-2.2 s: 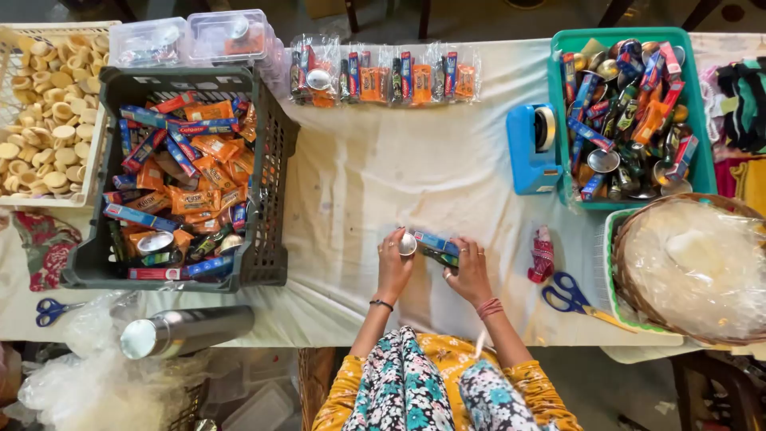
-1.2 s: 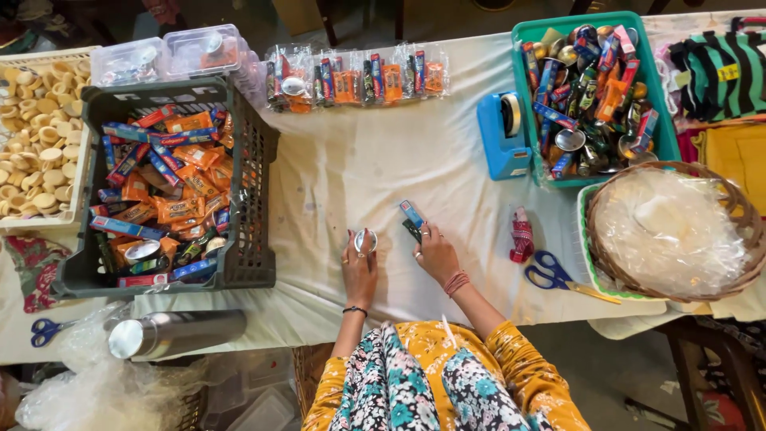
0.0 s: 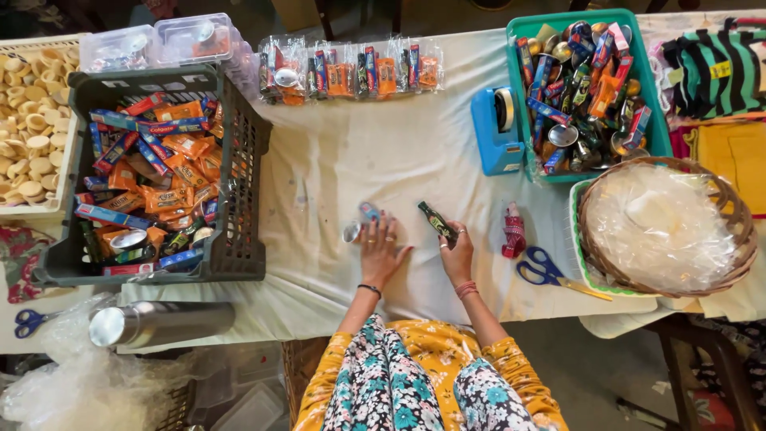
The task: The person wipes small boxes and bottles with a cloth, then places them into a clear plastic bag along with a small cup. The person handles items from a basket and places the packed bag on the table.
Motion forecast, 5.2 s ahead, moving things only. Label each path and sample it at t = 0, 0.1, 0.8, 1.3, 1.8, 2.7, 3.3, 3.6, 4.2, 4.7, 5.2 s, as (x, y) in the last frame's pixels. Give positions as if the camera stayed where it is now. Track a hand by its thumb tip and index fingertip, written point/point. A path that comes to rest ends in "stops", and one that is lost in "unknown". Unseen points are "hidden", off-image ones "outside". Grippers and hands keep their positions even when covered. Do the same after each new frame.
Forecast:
small foil-lidded cup: (353, 233) (347, 240) (334, 247) stops
small blue and red toothpaste box: (372, 214) (354, 219) (343, 236) stops
small dark green bottle: (438, 224) (439, 224) (402, 230) (388, 239) (391, 231) (398, 218) (412, 239) (412, 235) (413, 227) (413, 221) (408, 214)
small red patterned cloth: (512, 231) (512, 231) (499, 230) (397, 238) (388, 230) (412, 255) (420, 219) (410, 226) (408, 217) (406, 210) (411, 221)
left hand: (412, 247)/(392, 219) (398, 245)/(375, 220) (403, 243)/(392, 235) (378, 230)/(377, 227) (380, 222)/(376, 220) (400, 224)/(401, 221) (415, 242)/(412, 250) (421, 246)/(406, 243) (407, 249)/(392, 210) (415, 252)/(398, 224) (411, 246)/(397, 224)
right hand: (441, 235)/(450, 221) (443, 234)/(451, 221) (500, 233)/(503, 221) (401, 242)/(391, 223) (401, 250)/(388, 229) (419, 225)/(412, 237) (427, 202)/(414, 197) (411, 200)/(404, 201) (394, 222)/(388, 197) (420, 206)/(411, 191) (418, 216)/(405, 201)

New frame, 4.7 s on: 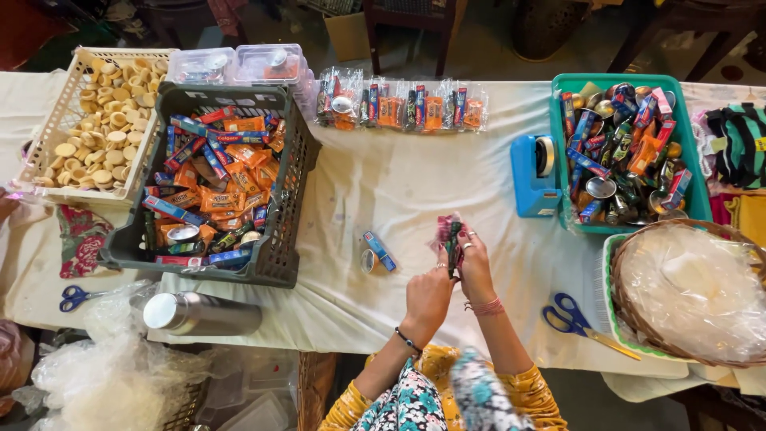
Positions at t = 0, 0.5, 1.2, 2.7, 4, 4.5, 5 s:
small dark green bottle: (452, 245) (448, 239) (452, 257) (430, 237) (451, 268) (451, 239) (452, 243)
small red patterned cloth: (446, 235) (450, 246) (463, 245) (443, 269) (461, 246) (441, 250) (452, 250)
left hand: (451, 276)/(437, 247) (449, 269)/(437, 247) (453, 277)/(439, 273) (431, 242)/(422, 237) (455, 274)/(447, 279) (447, 271)/(437, 276) (453, 272)/(439, 275)
right hand: (461, 233)/(453, 218) (458, 242)/(447, 226) (479, 236)/(462, 230) (451, 247)/(434, 251) (482, 237)/(457, 243) (456, 241)/(440, 245) (475, 241)/(450, 237)

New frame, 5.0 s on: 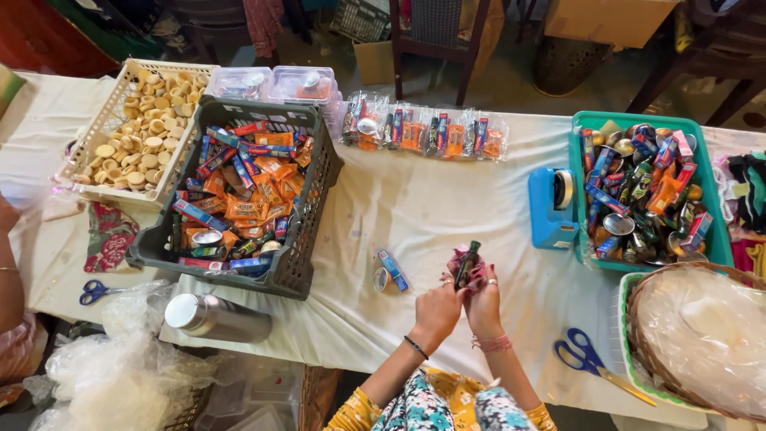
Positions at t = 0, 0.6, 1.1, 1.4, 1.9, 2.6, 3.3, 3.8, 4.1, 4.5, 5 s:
small dark green bottle: (467, 263) (480, 265) (448, 262) (446, 265) (448, 249) (469, 283) (473, 275) (479, 292) (482, 256) (473, 260) (469, 266)
small red patterned cloth: (467, 271) (467, 270) (447, 292) (449, 295) (456, 293) (483, 264) (477, 264) (494, 271) (468, 263) (477, 286) (467, 277)
left hand: (467, 292)/(453, 295) (458, 276)/(451, 298) (438, 249)/(441, 250) (447, 257)/(452, 260) (447, 253)/(455, 249) (464, 291)/(452, 282) (469, 293)/(458, 290) (476, 298)/(471, 308) (474, 277)/(465, 295) (484, 268)/(480, 264) (468, 276)/(463, 255)
right hand: (490, 263)/(466, 257) (490, 263)/(469, 261) (454, 275)/(444, 273) (457, 273)/(444, 280) (463, 272)/(446, 279) (501, 258)/(479, 254) (489, 257)/(472, 255) (509, 260)/(490, 267) (488, 265)/(473, 263) stops

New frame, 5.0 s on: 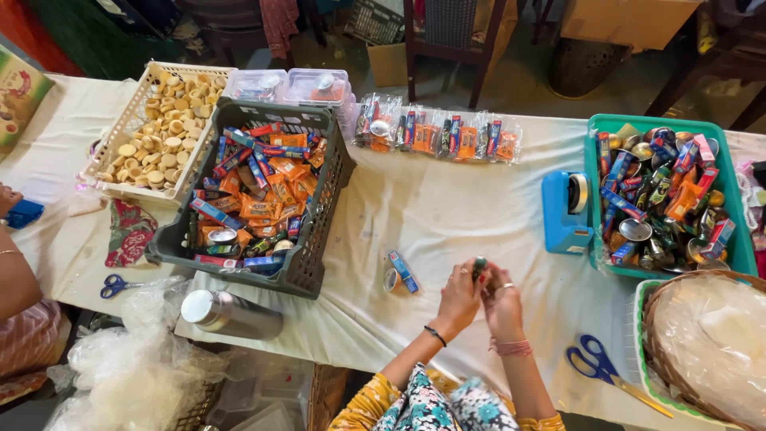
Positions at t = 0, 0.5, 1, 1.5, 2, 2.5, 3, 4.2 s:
small dark green bottle: (480, 268) (447, 264) (470, 294) (488, 288) (480, 270) (489, 261) (470, 260) (483, 263)
small red patterned cloth: (478, 279) (467, 269) (471, 282) (496, 277) (476, 289) (476, 274) (473, 291) (483, 295)
left hand: (479, 278)/(475, 257) (450, 259)/(452, 259) (477, 299)/(475, 295) (475, 283)/(461, 281) (472, 288)/(465, 287) (471, 270)/(464, 280) (478, 261)/(475, 261) (486, 269)/(490, 265)
right hand: (505, 271)/(489, 265) (476, 287)/(471, 274) (479, 277)/(476, 271) (506, 267)/(494, 264) (488, 273)/(474, 267) (486, 270)/(471, 259) (490, 277)/(470, 279) (497, 279)/(482, 275)

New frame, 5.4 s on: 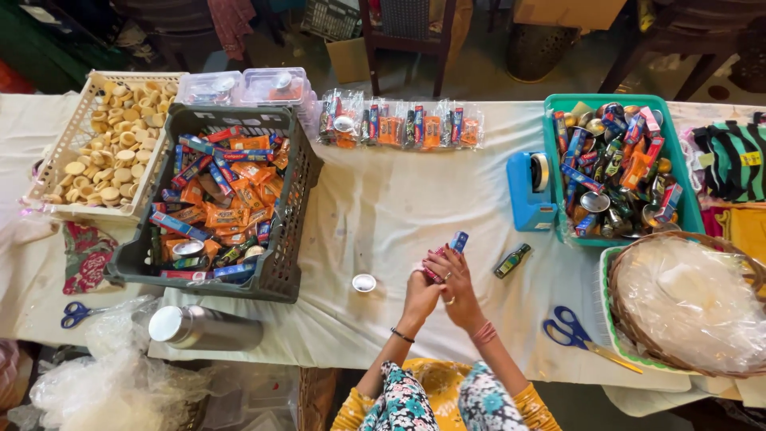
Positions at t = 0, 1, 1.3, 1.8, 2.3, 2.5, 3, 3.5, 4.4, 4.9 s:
small blue and red toothpaste box: (451, 251) (452, 221) (420, 220) (451, 236) (443, 240) (459, 270) (463, 272) (465, 279) (443, 281) (461, 281)
small red patterned cloth: (433, 268) (464, 219) (433, 215) (464, 241) (448, 258) (471, 251) (471, 280) (469, 264) (450, 302) (467, 289)
left hand: (439, 287)/(438, 282) (432, 243)/(430, 228) (410, 217)/(396, 197) (441, 253)/(437, 240) (453, 272)/(448, 257) (465, 297)/(451, 273) (455, 295)/(441, 264) (447, 294)/(439, 286) (442, 269)/(448, 260) (453, 298)/(448, 279)
right hand: (438, 282)/(426, 262) (454, 222)/(446, 206) (420, 222)/(429, 194) (463, 240)/(453, 229) (452, 272)/(455, 249) (470, 255)/(478, 234) (479, 258)/(467, 253) (484, 251)/(465, 248) (449, 269)/(448, 294) (485, 258)/(467, 260)

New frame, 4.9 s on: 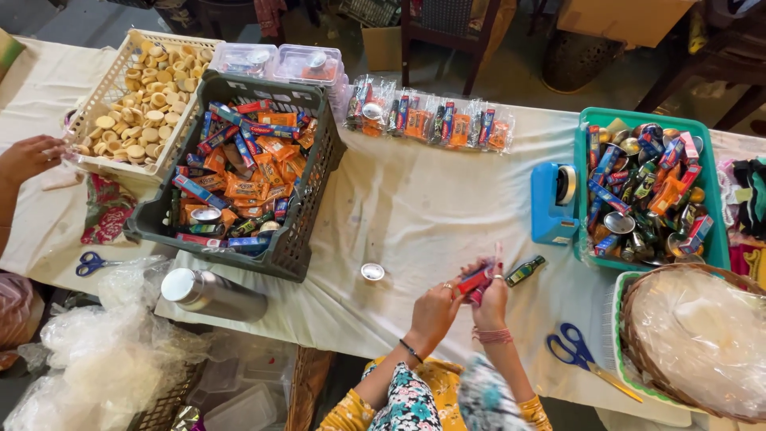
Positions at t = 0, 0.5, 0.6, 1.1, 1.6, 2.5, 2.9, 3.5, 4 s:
small foil-lidded cup: (372, 272) (372, 272) (372, 272) (372, 272) (372, 272) (428, 279) (436, 282) stops
small blue and red toothpaste box: (474, 281) (478, 264) (470, 252) (464, 248) (471, 274) (518, 262) stops
small red patterned cloth: (478, 291) (473, 282) (462, 286) (460, 283) (482, 285) (437, 258) (436, 257) (454, 256) (442, 261)
left hand: (463, 298)/(460, 279) (467, 289)/(465, 304) (460, 277)/(458, 304) (448, 264)/(440, 282) (459, 288)/(451, 271) (447, 281)/(419, 240) (451, 279)/(446, 254) (444, 281)/(429, 246) (452, 283)/(429, 244)
right hand: (499, 262)/(481, 261) (488, 258)/(471, 258) (472, 262)/(453, 260) (475, 263)/(450, 264) (501, 268)/(488, 269) (441, 279)/(434, 256) (441, 274)/(444, 247) (445, 279)/(438, 263) (452, 271)/(453, 252)

